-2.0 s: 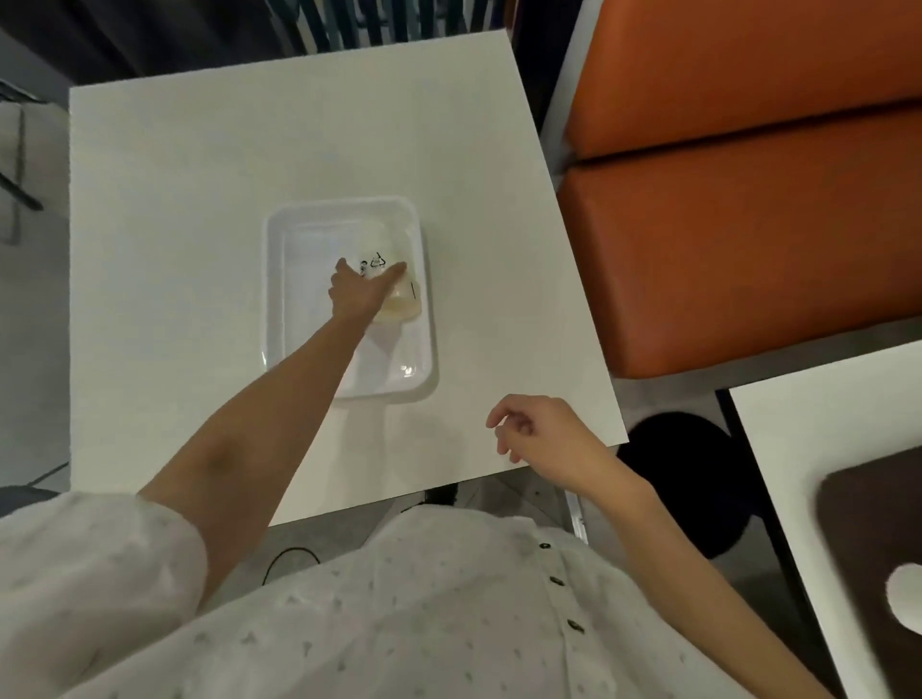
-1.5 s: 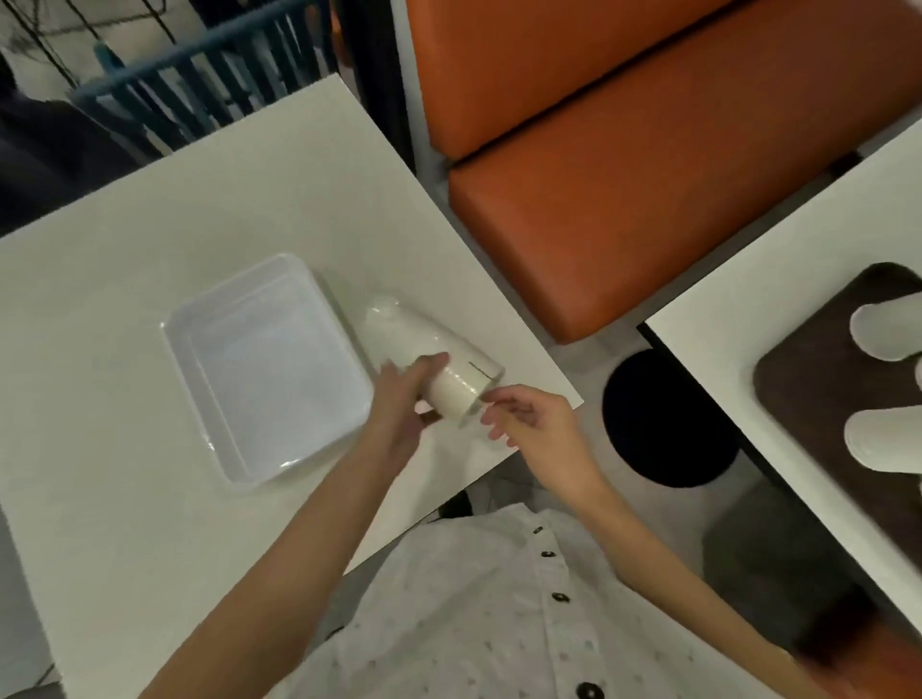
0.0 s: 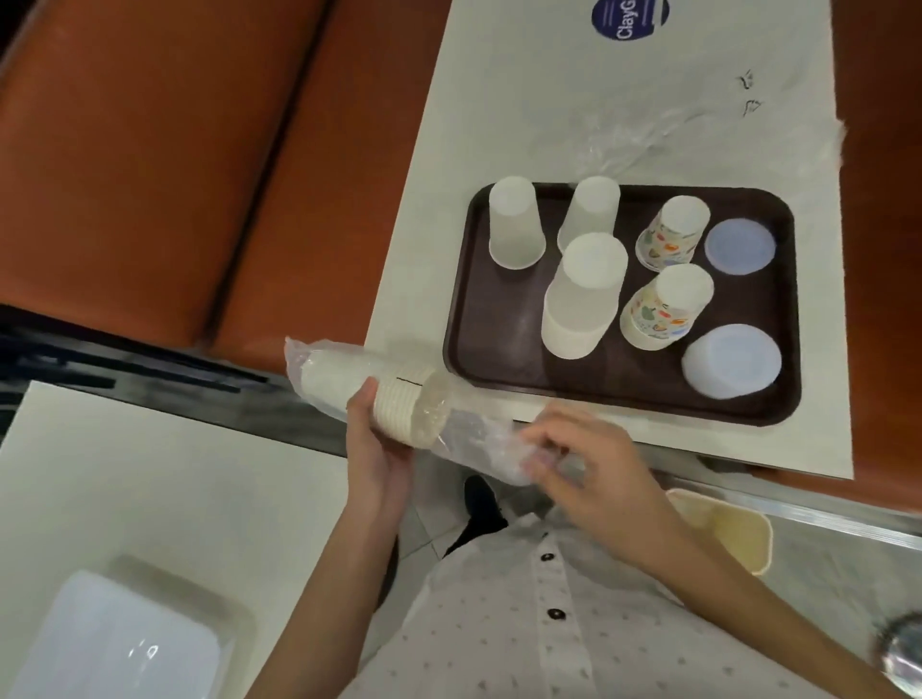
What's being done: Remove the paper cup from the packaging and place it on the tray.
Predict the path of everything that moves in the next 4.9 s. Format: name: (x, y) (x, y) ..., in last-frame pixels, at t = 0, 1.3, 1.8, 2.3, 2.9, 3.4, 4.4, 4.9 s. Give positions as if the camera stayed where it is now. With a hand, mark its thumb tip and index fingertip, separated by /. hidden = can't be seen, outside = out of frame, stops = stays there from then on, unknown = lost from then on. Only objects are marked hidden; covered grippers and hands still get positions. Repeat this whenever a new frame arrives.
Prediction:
stack of white paper cups: (375, 395) (386, 337) (393, 343) (410, 347) (423, 372) (417, 379) (454, 378) (480, 385)
clear plastic cup sleeve: (418, 411) (426, 354) (432, 358) (451, 359) (458, 392) (447, 399) (483, 387) (498, 391)
left hand: (381, 382)/(388, 370) (393, 331)/(392, 308) (396, 337)/(390, 310) (335, 303)/(373, 298) (358, 323)/(384, 329) (350, 311)/(357, 307) (378, 314)/(389, 313) (412, 363)/(391, 343)
right hand: (526, 452)/(517, 451) (531, 417)/(516, 391) (506, 409)/(504, 391) (542, 425)/(539, 422) (539, 393)/(520, 410) (529, 398)/(500, 407) (521, 373)/(506, 376) (535, 411)/(518, 370)

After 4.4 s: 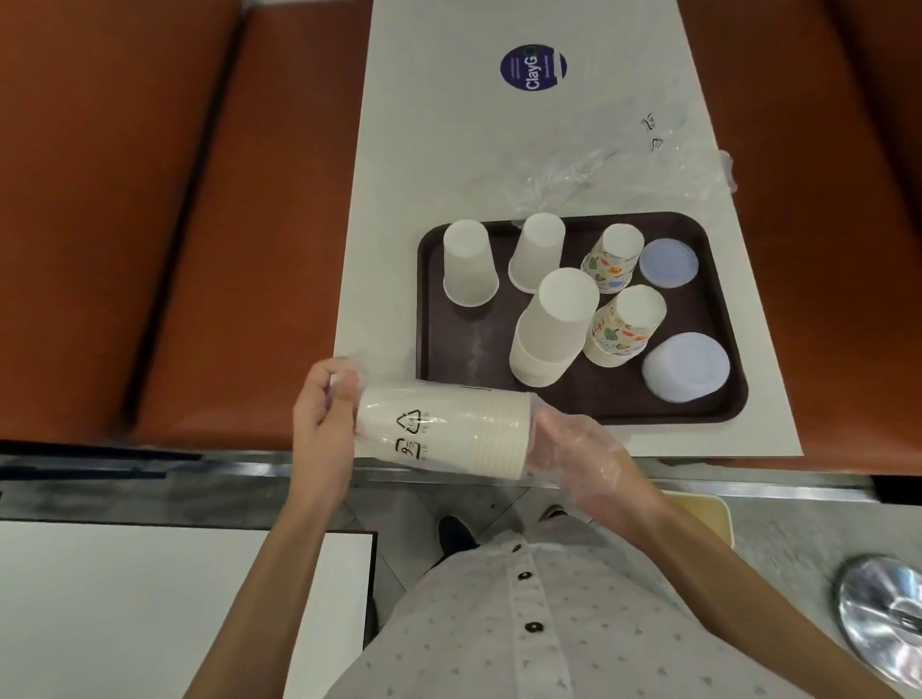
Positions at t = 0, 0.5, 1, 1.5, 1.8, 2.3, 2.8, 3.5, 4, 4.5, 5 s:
stack of white paper cups: (444, 428) (474, 431) (463, 446) (413, 436) (423, 428) (457, 414) (486, 460) (499, 463) (502, 469) (492, 477) (512, 462)
clear plastic cup sleeve: (475, 432) (495, 434) (487, 445) (455, 439) (457, 432) (462, 417) (492, 462) (502, 463) (523, 463) (519, 476) (511, 462)
left hand: (353, 374)/(364, 371) (405, 422)/(373, 402) (407, 397)/(396, 415) (352, 399)/(344, 392) (358, 392)/(341, 394) (360, 391)/(361, 399) (419, 504)/(405, 461) (416, 497)/(423, 462) (426, 509)/(433, 458) (384, 473)/(385, 484) (433, 481)/(442, 452)
right hand: (519, 413)/(496, 417) (541, 450)/(507, 408) (544, 451)/(520, 444) (513, 442)/(495, 429) (502, 441)/(516, 465) (541, 416)/(529, 421) (551, 457)/(526, 438) (573, 441)/(567, 457) (563, 432)/(568, 453) (600, 480)/(558, 463) (590, 461)/(553, 432)

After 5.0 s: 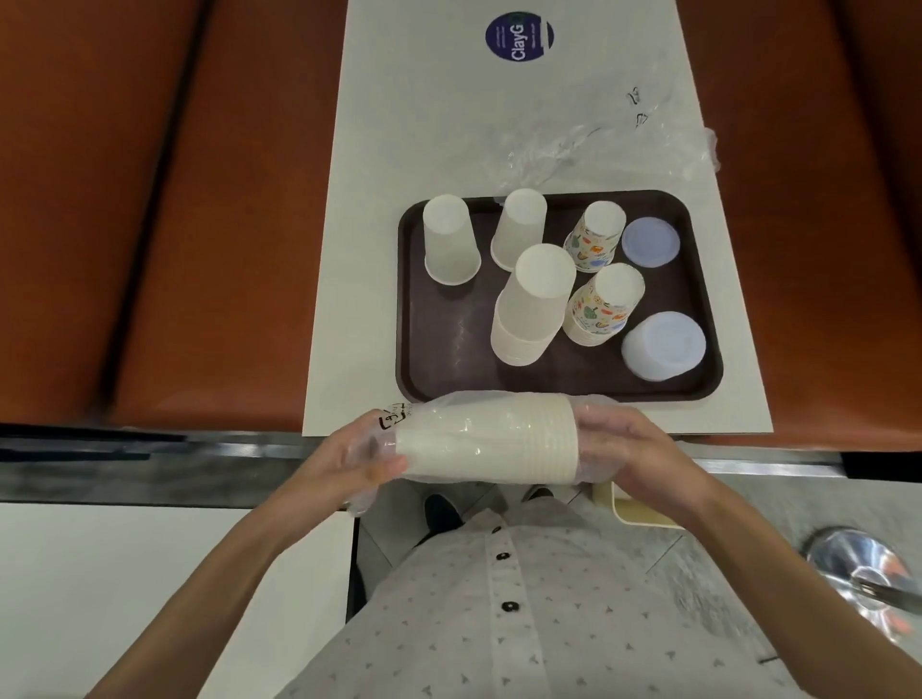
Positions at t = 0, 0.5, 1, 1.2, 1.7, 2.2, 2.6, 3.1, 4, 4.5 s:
stack of white paper cups: (487, 438) (457, 429) (500, 437) (521, 429) (443, 407) (436, 365) (445, 328) stops
clear plastic cup sleeve: (487, 438) (421, 420) (397, 409) (358, 401) (352, 424) (416, 447) (429, 423) (454, 477) (707, 78) (606, 95)
left hand: (410, 457)/(418, 430) (385, 401)/(380, 398) (358, 430)/(369, 385) (293, 427)/(303, 383) (351, 427)/(355, 362) (453, 403)/(415, 341) (468, 367)/(422, 317) (468, 442)/(471, 402) (704, 78)/(722, 40) (600, 93)/(573, 83)
right hand: (564, 437)/(529, 409) (547, 441)/(516, 420) (535, 439)/(512, 418) (549, 428)/(535, 410) (480, 404)/(441, 391) (474, 361)/(463, 369) (462, 411)/(465, 367) (459, 479)/(449, 455) (754, 52)/(737, 13) (641, 127)/(642, 41)

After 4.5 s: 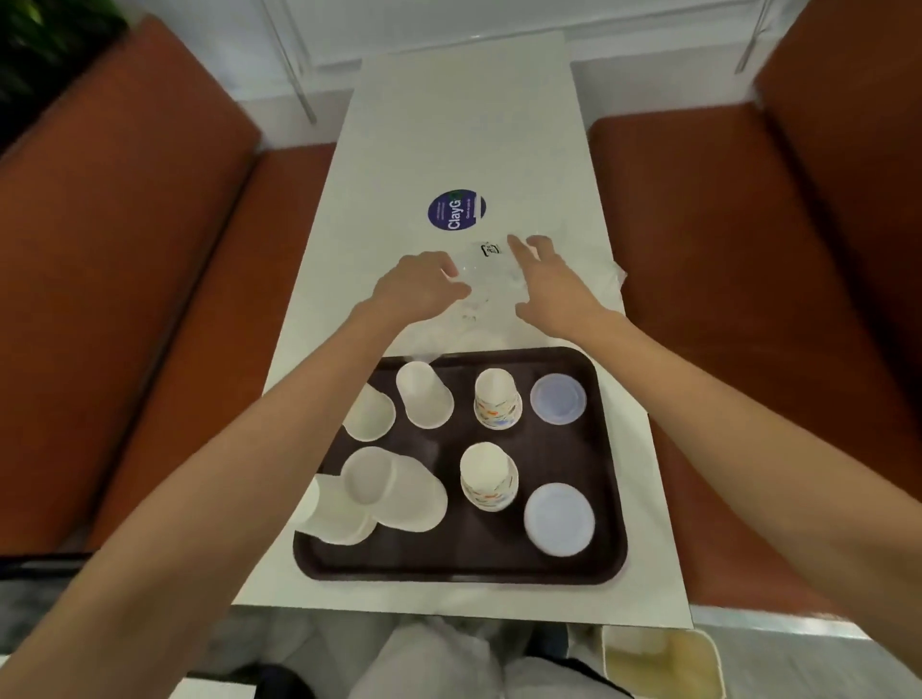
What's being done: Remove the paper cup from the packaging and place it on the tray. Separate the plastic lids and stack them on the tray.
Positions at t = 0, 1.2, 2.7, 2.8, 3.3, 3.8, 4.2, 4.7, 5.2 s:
stack of translucent plastic lids: (559, 519) (548, 522) (559, 531) (560, 533) (577, 543) (593, 517) (608, 551) (595, 556) (588, 560)
left hand: (469, 286)/(454, 274) (537, 626)/(543, 648) (530, 545)/(532, 530) (523, 538)/(534, 529) (565, 564)/(543, 528) (564, 558)/(574, 524) (599, 531)/(609, 511) (596, 554)/(590, 514) (598, 585)/(583, 522)
right hand: (523, 305)/(513, 237) (531, 563)/(545, 470) (531, 568)/(551, 481) (539, 552)/(545, 486) (570, 546)/(572, 491) (591, 544)/(586, 484) (589, 582)/(589, 539) (588, 592)/(588, 538) (608, 550)/(605, 529)

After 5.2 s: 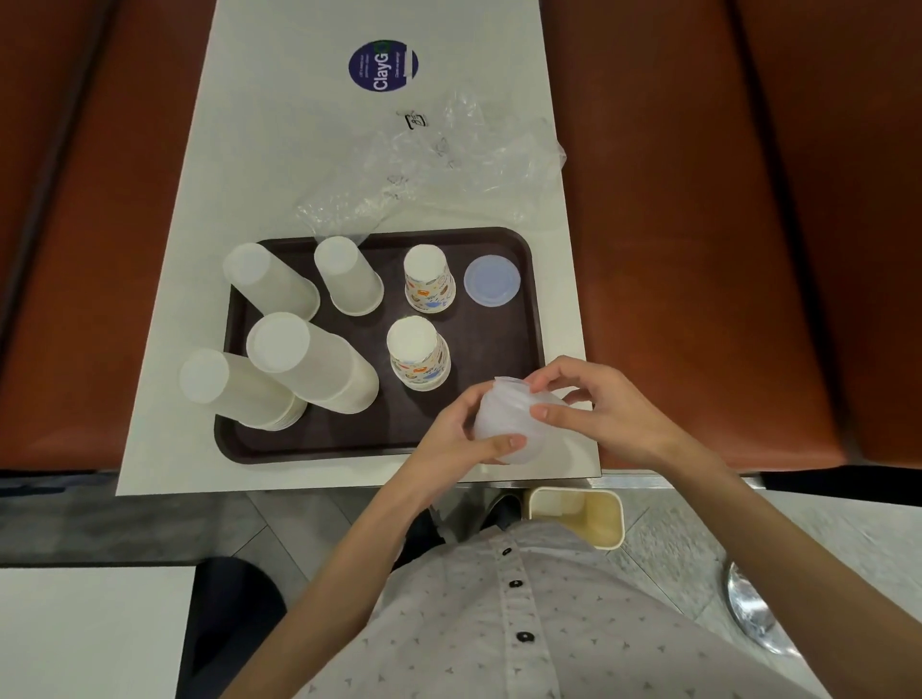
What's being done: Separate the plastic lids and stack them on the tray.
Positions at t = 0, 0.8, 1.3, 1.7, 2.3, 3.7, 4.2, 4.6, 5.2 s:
stack of translucent plastic lids: (511, 422) (514, 422) (511, 419) (508, 403) (501, 396) (503, 414) (504, 418) stops
translucent plastic lid: (527, 402) (531, 402) (533, 393) (510, 302) (485, 276) stops
translucent plastic lid: hidden hidden hidden hidden hidden hidden hidden (503, 412) (518, 389)
left hand: (519, 441)/(509, 390) (533, 434)/(520, 384) (526, 433)/(513, 377) (527, 412)/(506, 365) (517, 400)/(494, 355) (517, 417)/(495, 376) (522, 422)/(504, 380) (525, 435)/(508, 386) (528, 439)/(508, 392)
right hand: (530, 408)/(528, 391) (528, 426)/(529, 393) (534, 412)/(536, 387) (509, 339)/(514, 304) (482, 307)/(486, 276) (483, 300)/(491, 272) (497, 396)/(512, 388) (489, 426)/(505, 402) (502, 398)/(513, 372)

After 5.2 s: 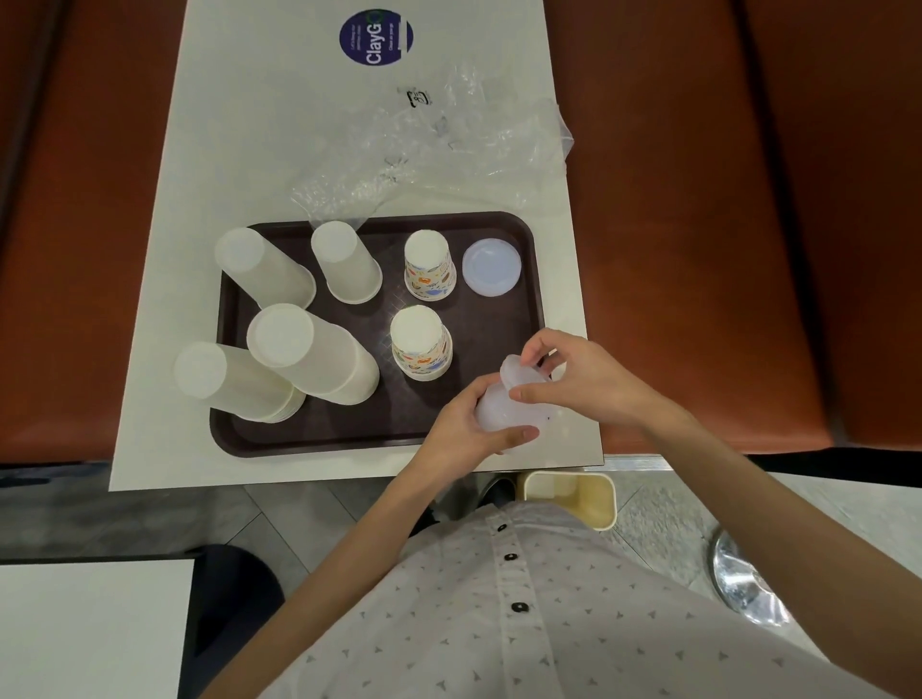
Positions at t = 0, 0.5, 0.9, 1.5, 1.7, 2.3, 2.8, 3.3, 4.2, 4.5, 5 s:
translucent plastic lid: (526, 380) (513, 288) (489, 265) (488, 262) (491, 263) stops
translucent plastic lid: hidden hidden hidden hidden hidden hidden (509, 398) (517, 384) (519, 387) (517, 381) (523, 293)
left hand: (534, 430)/(513, 382) (539, 410)/(513, 360) (540, 404)/(512, 356) (530, 407)/(505, 361) (533, 407)/(507, 360) (537, 417)/(511, 370) (537, 433)/(508, 369) (532, 429)/(507, 376) (545, 426)/(521, 368) (547, 426)/(524, 367) (534, 421)/(499, 361)
right hand: (509, 389)/(519, 363) (498, 313)/(510, 279) (480, 289)/(486, 251) (470, 289)/(487, 253) (471, 291)/(493, 259) (503, 386)/(535, 372) (499, 412)/(526, 394) (501, 391)/(531, 382) (507, 400)/(532, 382) (496, 406)/(527, 385) (501, 325)/(530, 301)

